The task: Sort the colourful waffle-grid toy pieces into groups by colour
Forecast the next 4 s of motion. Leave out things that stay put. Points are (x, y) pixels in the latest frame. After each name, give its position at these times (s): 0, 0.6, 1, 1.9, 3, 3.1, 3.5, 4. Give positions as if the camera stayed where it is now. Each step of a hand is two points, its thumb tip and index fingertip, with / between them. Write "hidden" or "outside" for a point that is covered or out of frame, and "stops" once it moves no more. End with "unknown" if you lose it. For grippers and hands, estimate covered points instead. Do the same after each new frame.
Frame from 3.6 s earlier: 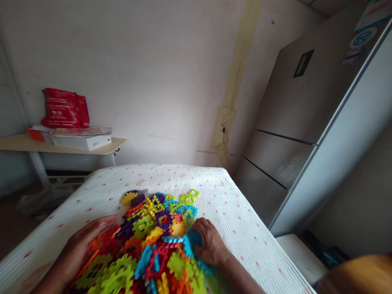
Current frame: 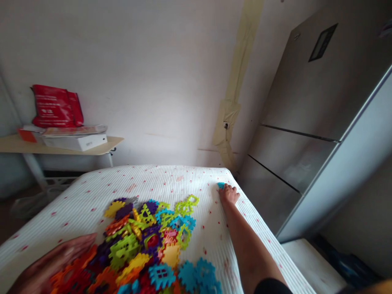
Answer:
right hand: (222, 188)/(224, 188) (224, 194)/(224, 191) (223, 195)/(223, 191) (196, 228)/(199, 218) (188, 224)/(185, 220) (191, 224)/(188, 220) (211, 227)/(207, 224) (208, 229)/(204, 226)

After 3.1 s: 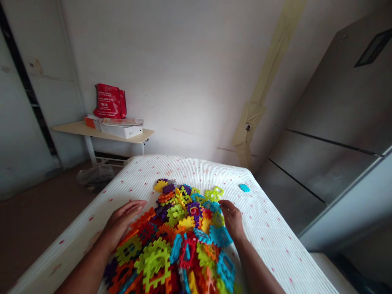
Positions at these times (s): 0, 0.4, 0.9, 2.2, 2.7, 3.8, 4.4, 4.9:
small lime green waffle piece: hidden hidden hidden hidden hidden (226, 230) (253, 209) (251, 203)
right hand: (222, 207)/(218, 204) (238, 213)/(234, 211) (237, 214)/(232, 211) (205, 276)/(200, 249) (205, 258)/(206, 256) (232, 226)/(227, 234) (252, 211)/(256, 210) (253, 208)/(253, 204)

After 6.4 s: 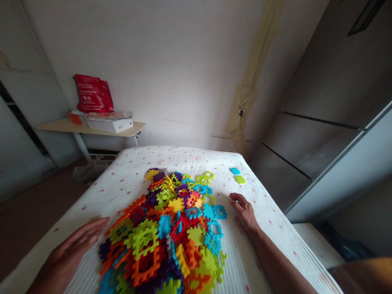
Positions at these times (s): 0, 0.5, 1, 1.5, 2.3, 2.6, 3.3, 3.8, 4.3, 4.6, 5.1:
pile of colourful waffle pieces: (165, 230) (167, 237) (165, 237) (164, 231) (164, 231) (165, 233) (162, 239) stops
right hand: (232, 201)/(230, 198) outside outside/(184, 261) (184, 283)/(184, 231) (187, 270)/(184, 232) (197, 251)/(190, 228) (161, 240)/(156, 229) (163, 236)/(161, 230) (159, 236)/(155, 227) (165, 238)/(162, 232) (187, 212)/(187, 216)

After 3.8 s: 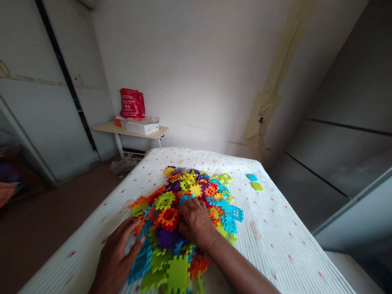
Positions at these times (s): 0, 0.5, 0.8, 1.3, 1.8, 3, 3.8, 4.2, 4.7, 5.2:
left hand: (140, 237)/(138, 222) (140, 237)/(139, 223) (141, 237)/(141, 223) (141, 237)/(141, 224) (139, 238)/(139, 224) (168, 235)/(179, 224) (150, 202)/(154, 193) stops
right hand: (183, 223)/(181, 218) (179, 223)/(176, 215) (183, 225)/(181, 220) (203, 207)/(203, 210) (205, 198)/(203, 194) (199, 189)/(195, 177) (169, 190)/(169, 189) (164, 197)/(168, 188) (166, 198)/(169, 190) (174, 188)/(172, 187)

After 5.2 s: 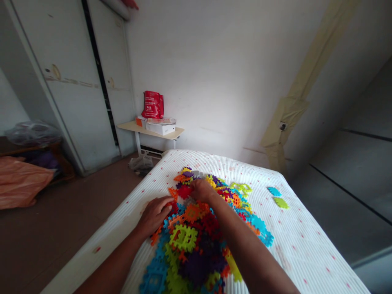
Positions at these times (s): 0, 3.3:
small red waffle piece: (184, 192) (292, 215)
left hand: (170, 206)/(174, 200) (178, 204)/(174, 201)
right hand: (193, 194)/(191, 193) (293, 215)/(296, 214)

